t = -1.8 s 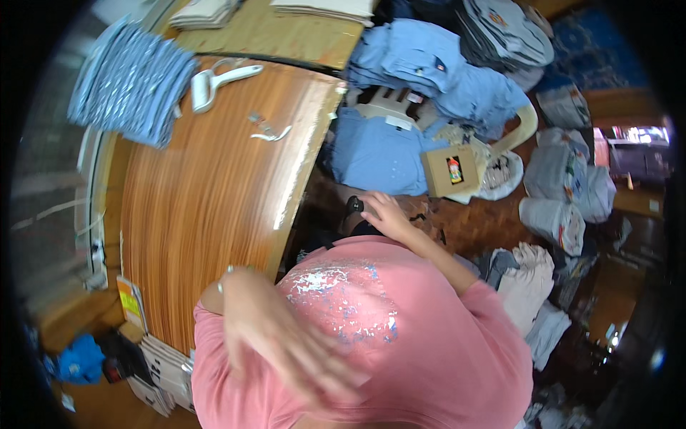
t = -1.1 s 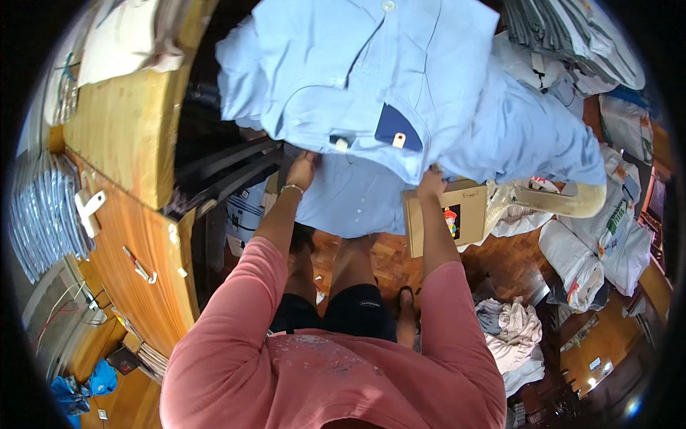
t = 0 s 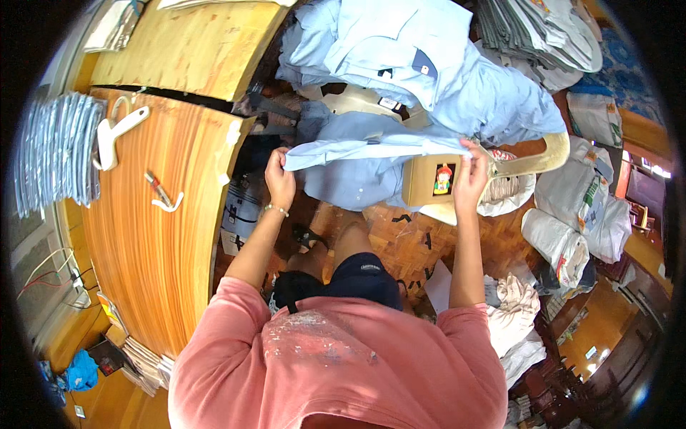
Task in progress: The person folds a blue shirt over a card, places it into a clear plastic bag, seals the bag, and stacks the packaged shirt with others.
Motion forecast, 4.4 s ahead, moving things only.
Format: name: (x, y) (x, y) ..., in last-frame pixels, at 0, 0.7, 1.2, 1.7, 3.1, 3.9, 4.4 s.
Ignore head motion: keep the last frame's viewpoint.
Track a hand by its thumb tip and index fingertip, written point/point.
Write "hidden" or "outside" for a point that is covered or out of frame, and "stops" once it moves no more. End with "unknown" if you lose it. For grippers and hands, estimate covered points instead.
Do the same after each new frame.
light blue long-sleeved shirt: (370, 156) (392, 200) (368, 202) (329, 268) (119, 318) (121, 329) (129, 345)
left hand: (290, 155)/(284, 162) (227, 97)/(233, 105) (280, 207)/(287, 196) (229, 290)/(222, 284) (176, 328)/(168, 333) (183, 346)/(180, 331) (206, 388)/(202, 381)
right hand: (467, 156)/(465, 153) (585, 213)/(586, 195) (472, 224)/(474, 211) (491, 224)/(483, 205) (174, 192)/(163, 162) (149, 192)/(150, 185) (203, 204)/(188, 186)

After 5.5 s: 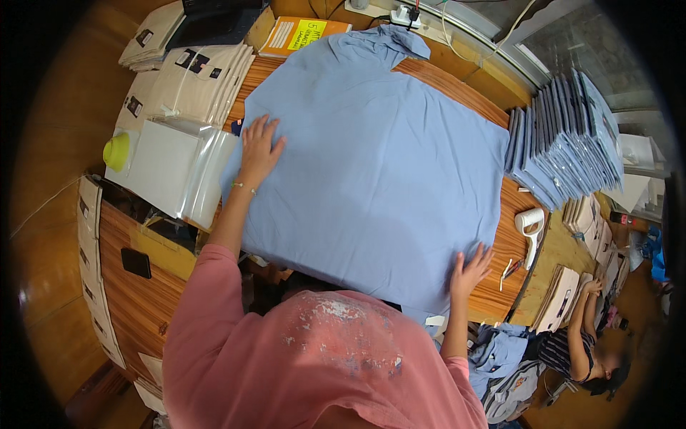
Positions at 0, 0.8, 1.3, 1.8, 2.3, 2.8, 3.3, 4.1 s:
light blue long-sleeved shirt: (370, 172) (294, 196) stops
tan and white cardboard sheet: (163, 166) (164, 163) (141, 181) (357, 195) (310, 160) (321, 164) (319, 163) (302, 160)
left hand: (280, 131)/(278, 115) (180, 196)/(170, 184) (153, 204)/(150, 195) (244, 140)/(236, 141) (239, 140)/(242, 128) (243, 146)/(244, 129) (242, 149)/(246, 133) (227, 159)/(218, 137)
right hand: (464, 248)/(483, 237) (447, 218)/(451, 206) (223, 169)/(195, 146) (405, 211)/(410, 200) (359, 170)/(364, 161) (370, 175)/(373, 167) (369, 175)/(371, 169) (355, 175)/(359, 160)

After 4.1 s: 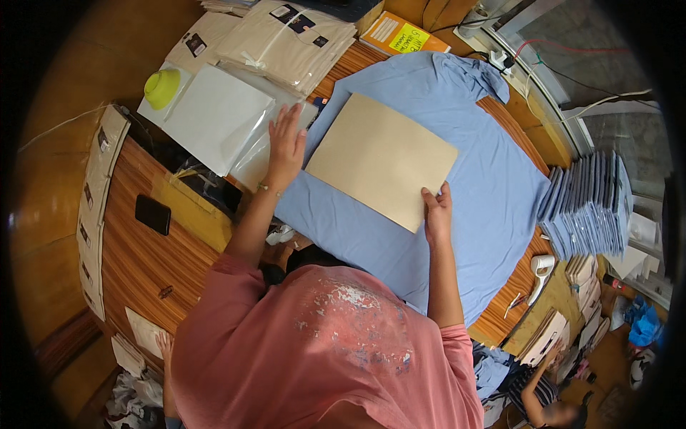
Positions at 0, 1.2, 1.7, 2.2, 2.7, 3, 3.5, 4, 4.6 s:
light blue long-sleeved shirt: (461, 198) (461, 198) (461, 198) (461, 198) (427, 212) (428, 201) (464, 235) (490, 218) (510, 213)
tan and white cardboard sheet: (382, 160) (369, 154) (367, 152) (366, 151) (322, 158) stops
left hand: (305, 134)/(302, 109) (336, 189)/(349, 168) (336, 189)/(343, 165) (336, 190)/(338, 166) (325, 261)/(324, 264) (329, 230)/(333, 230) (291, 239)/(296, 226) (419, 170)/(426, 158) (420, 159)/(422, 152)
right hand: (426, 188)/(430, 176) (405, 185)/(412, 175) (401, 185)/(422, 163) (399, 185)/(413, 165) (454, 281)/(462, 285) (459, 323)/(471, 326) (470, 320)/(482, 312) (505, 273)/(509, 262) (509, 259)/(516, 257)

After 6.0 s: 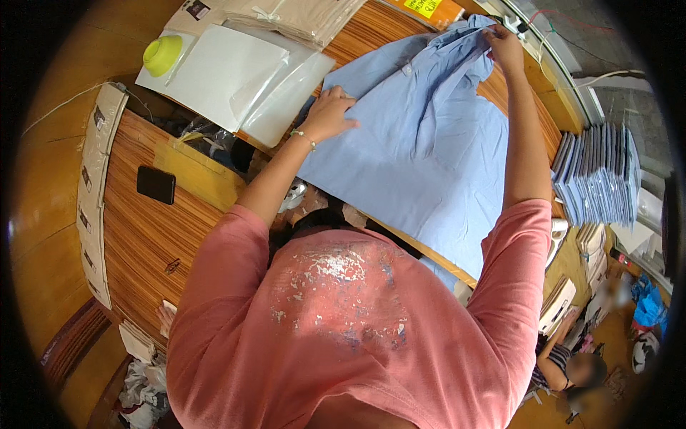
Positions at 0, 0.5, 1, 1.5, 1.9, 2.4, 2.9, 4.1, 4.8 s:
light blue long-sleeved shirt: (418, 145) (431, 160) (443, 172) (434, 165) (454, 174) (433, 199) (432, 199) (428, 200) (418, 186)
left hand: (357, 124)/(354, 106) (362, 148)/(371, 158) (304, 152)/(311, 149) (429, 48)/(418, 27) (418, 57)/(410, 46) (329, 169)/(325, 158) (397, 228)/(405, 219) (399, 225)/(402, 220) (396, 226)/(403, 214)
right hand: (483, 29)/(485, 30) (513, 229)/(519, 214) (470, 263)/(467, 255) (539, 165)/(540, 156) (551, 227)/(552, 224) (495, 286)/(500, 281) (524, 230)/(528, 231) (524, 242)/(524, 238) (427, 112)/(412, 101)

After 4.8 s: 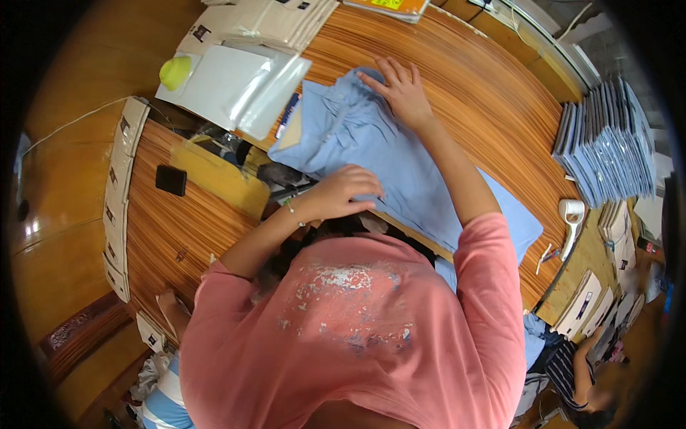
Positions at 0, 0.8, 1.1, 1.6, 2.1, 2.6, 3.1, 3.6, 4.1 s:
light blue long-sleeved shirt: (397, 166) (396, 175) (403, 174) (409, 179) (421, 184) (430, 190) (422, 184) (411, 176) (411, 177)
left hand: (370, 202)/(376, 190) (358, 152)/(349, 152) (324, 118)/(322, 111) (321, 103)/(323, 91) (463, 228)/(477, 205) (471, 191)/(473, 198) (467, 192)/(474, 173) (472, 191)/(490, 194) (468, 191)/(488, 193)
right hand: (393, 92)/(377, 84) (505, 212)/(499, 221) (513, 212)/(509, 215) (504, 203)/(508, 208) (508, 246)/(522, 248) (502, 242)/(509, 217) (494, 222)/(494, 218) (487, 218)/(490, 214) (478, 234)/(480, 233)

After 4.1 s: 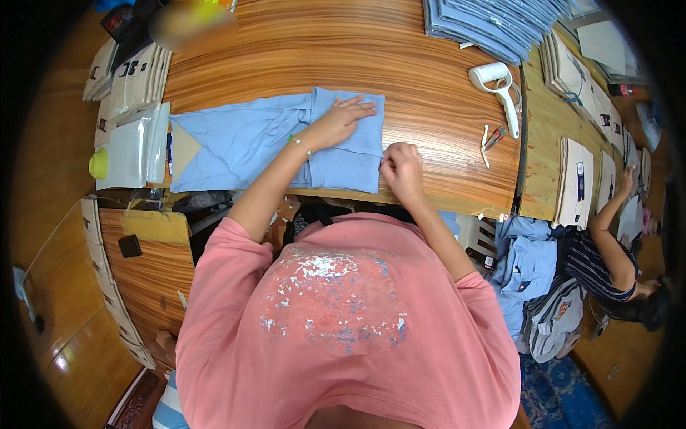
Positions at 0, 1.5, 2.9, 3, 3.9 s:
light blue long-sleeved shirt: (279, 142) (270, 150) (273, 149) (271, 149) (266, 149)
tan and white cardboard sheet: (183, 150) (224, 125) hidden hidden hidden
left hand: (350, 121)/(376, 112) (209, 166)/(214, 159) (208, 160)/(219, 158) (207, 158)/(221, 157) (212, 152)/(208, 150)
right hand: (386, 158)/(388, 156) (263, 88)/(268, 78) (257, 89)/(256, 89) (257, 90)/(255, 89) (257, 95)/(261, 85)

